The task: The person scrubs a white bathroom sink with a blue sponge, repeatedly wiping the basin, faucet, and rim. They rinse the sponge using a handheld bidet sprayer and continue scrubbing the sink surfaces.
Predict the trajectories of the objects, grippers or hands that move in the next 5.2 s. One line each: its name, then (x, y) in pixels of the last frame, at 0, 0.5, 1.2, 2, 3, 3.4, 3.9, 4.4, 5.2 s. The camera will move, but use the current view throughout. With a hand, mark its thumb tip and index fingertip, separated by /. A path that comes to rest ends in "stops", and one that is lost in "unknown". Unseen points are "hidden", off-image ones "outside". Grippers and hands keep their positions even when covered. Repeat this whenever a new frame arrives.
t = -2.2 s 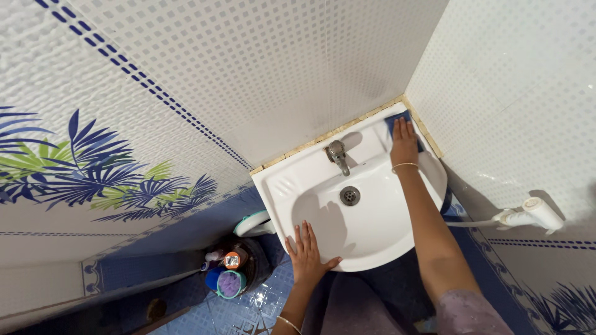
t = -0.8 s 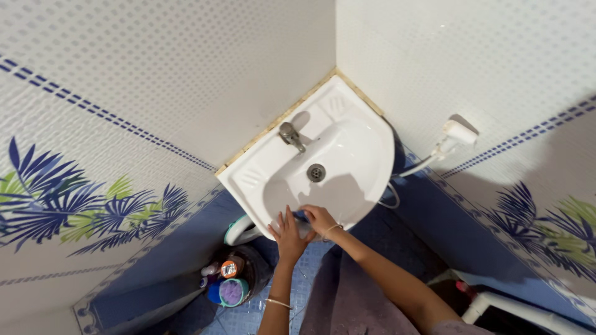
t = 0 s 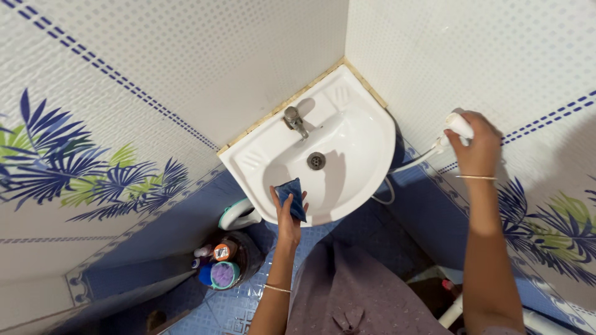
blue scrubbing sponge: (292, 198) (278, 206) (273, 210) (285, 205) (287, 206) (279, 207) (254, 212) (257, 212) (273, 208)
white handheld bidet sprayer: (457, 128) (423, 133) (383, 133) (415, 150) (394, 217) (350, 228) (295, 217) (294, 185) (351, 187)
left hand: (291, 196)/(270, 186) (279, 207)/(260, 203) (275, 211)/(255, 204) (288, 204)/(268, 195) (290, 206)/(270, 195) (282, 209)/(263, 194) (255, 215)/(235, 203) (258, 214)/(238, 200) (275, 209)/(258, 192)
right hand: (447, 130)/(460, 116) (412, 130)/(415, 132) (369, 132)/(375, 136) (402, 147)/(408, 156) (383, 217)/(395, 222) (340, 231)/(353, 231) (287, 223)/(298, 216) (283, 190)/(297, 186) (341, 188)/(354, 185)

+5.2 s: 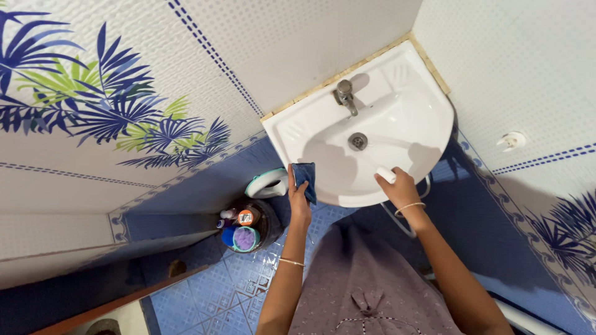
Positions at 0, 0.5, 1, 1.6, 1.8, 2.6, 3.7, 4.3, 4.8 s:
blue scrubbing sponge: (304, 181) (315, 180) (315, 180) (317, 178) (327, 178) (324, 178) (320, 179) (322, 185) (319, 188)
white handheld bidet sprayer: (386, 175) (412, 162) (411, 143) (434, 180) (422, 196) (550, 113) (528, 124) stops
left hand: (307, 183)/(292, 164) (318, 182)/(302, 161) (317, 184)/(301, 164) (320, 181)/(304, 161) (328, 181)/(313, 160) (325, 181)/(316, 167) (321, 182)/(311, 169) (323, 186)/(313, 173) (317, 188)/(308, 177)
right hand: (378, 174)/(391, 173) (401, 163)/(412, 163) (401, 140)/(411, 143) (424, 180)/(439, 184) (417, 193)/(429, 198) (547, 103)/(558, 101) (433, 178)/(437, 175) (362, 280)/(352, 264) (359, 253)/(351, 246)

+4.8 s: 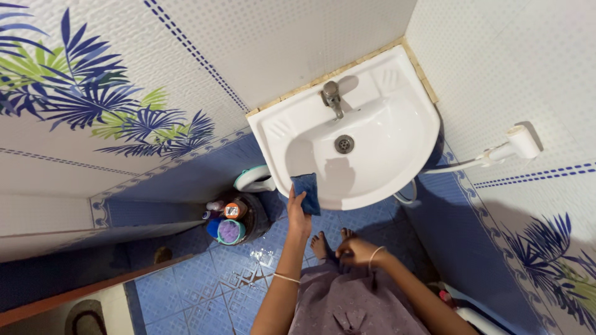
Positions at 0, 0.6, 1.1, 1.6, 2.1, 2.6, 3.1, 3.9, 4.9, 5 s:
blue scrubbing sponge: (306, 193) (340, 179) (310, 179) (404, 133) (340, 159) (309, 156) (352, 116) (277, 123) (277, 104) (267, 109)
left hand: (304, 193)/(296, 181) (312, 193)/(295, 171) (332, 207)/(293, 176) (332, 206)/(292, 175) (333, 207)/(291, 173) (333, 205)/(291, 170) stops
right hand: (344, 261)/(336, 253) (342, 173)/(346, 159) (319, 197)/(320, 193) (387, 142)/(396, 128) (340, 169)/(335, 153) (309, 163)/(308, 147) (346, 118)/(357, 113) (283, 145)/(274, 122) (270, 121)/(268, 102) (262, 127)/(259, 107)

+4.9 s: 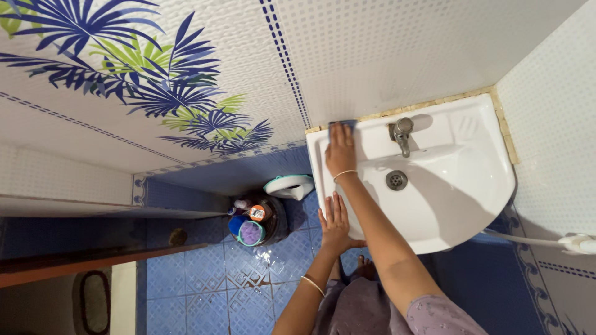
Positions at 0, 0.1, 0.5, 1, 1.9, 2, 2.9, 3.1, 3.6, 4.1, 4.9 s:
blue scrubbing sponge: (342, 130) (331, 133) (314, 150) (313, 178) (343, 228) (363, 227) (408, 234) (475, 216) (480, 156) (479, 131) (469, 127)
left hand: (369, 247)/(338, 199) (366, 247)/(339, 199) (368, 251)/(339, 202) (316, 239)/(312, 223) (304, 233)/(299, 222) (313, 227)/(305, 212) (363, 247)/(338, 199) (362, 247)/(339, 199) (362, 242)/(337, 192) (363, 246)/(343, 195) (365, 248)/(345, 193)
right hand: (329, 145)/(334, 126) (320, 148)/(323, 128) (313, 170)/(302, 154) (314, 200)/(312, 194) (344, 249)/(331, 235) (372, 249)/(360, 232) (406, 243)/(404, 229) (456, 229)/(467, 211) (456, 169)/(479, 150) (462, 138)/(484, 121) (461, 124)/(464, 111)

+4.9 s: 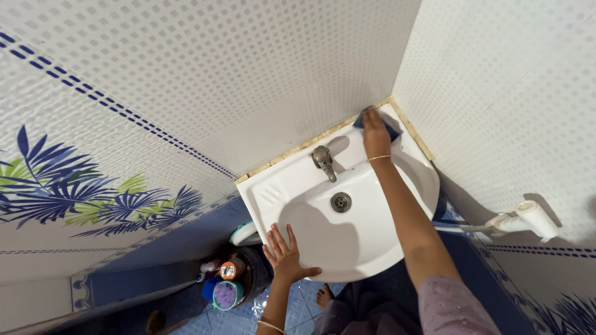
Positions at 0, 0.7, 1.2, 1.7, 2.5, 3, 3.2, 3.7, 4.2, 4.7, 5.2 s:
blue scrubbing sponge: (376, 126) (406, 151) (372, 127) (367, 143) (317, 196) (309, 201) (328, 191) (325, 194) (328, 198) (294, 234) (314, 247)
left hand: (321, 275)/(285, 226) (322, 268)/(285, 225) (308, 241)/(285, 222) (301, 245)/(286, 224) (300, 246)/(285, 225) (302, 248)/(286, 226) (301, 248)/(285, 226) (301, 247)/(285, 227) (300, 249)/(284, 228) (308, 255)/(294, 236) (302, 253)/(300, 242)
right hand: (368, 125)/(366, 112) (400, 152)/(411, 141) (361, 134)/(363, 115) (358, 152)/(358, 135) (318, 197)/(325, 188) (316, 193)/(325, 187) (330, 188)/(340, 183) (319, 192)/(329, 182) (328, 196)/(328, 185) (302, 242)/(297, 234) (512, 248)/(554, 244)

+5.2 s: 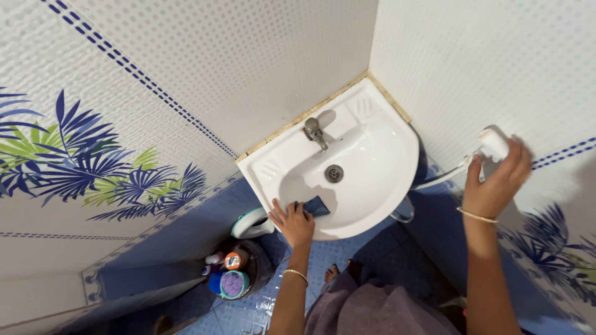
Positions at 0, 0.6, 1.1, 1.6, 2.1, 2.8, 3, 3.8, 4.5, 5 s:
blue scrubbing sponge: (315, 207) (312, 203) (311, 203) (312, 202) (313, 202) (315, 201) (315, 202) (299, 197) (283, 194) (284, 193)
white handheld bidet sprayer: (493, 145) (432, 162) (384, 154) (411, 158) (430, 173) (439, 212) (438, 222) (348, 238) (315, 205) (322, 195)
left hand: (304, 213)/(301, 204) (306, 213)/(303, 197) (306, 214)/(303, 198) (305, 214)/(303, 198) (306, 214)/(304, 199) (308, 215)/(309, 198) (308, 216)/(309, 200) (300, 217)/(300, 199) (276, 203)/(269, 191) (276, 202)/(267, 193)
right hand: (477, 158)/(506, 143) (421, 162)/(429, 153) (369, 150)/(379, 150) (395, 154)/(404, 157) (418, 167)/(424, 172) (429, 208)/(437, 213) (424, 219)/(434, 225) (337, 242)/(345, 236) (299, 213)/(309, 205) (308, 196)/(319, 189)

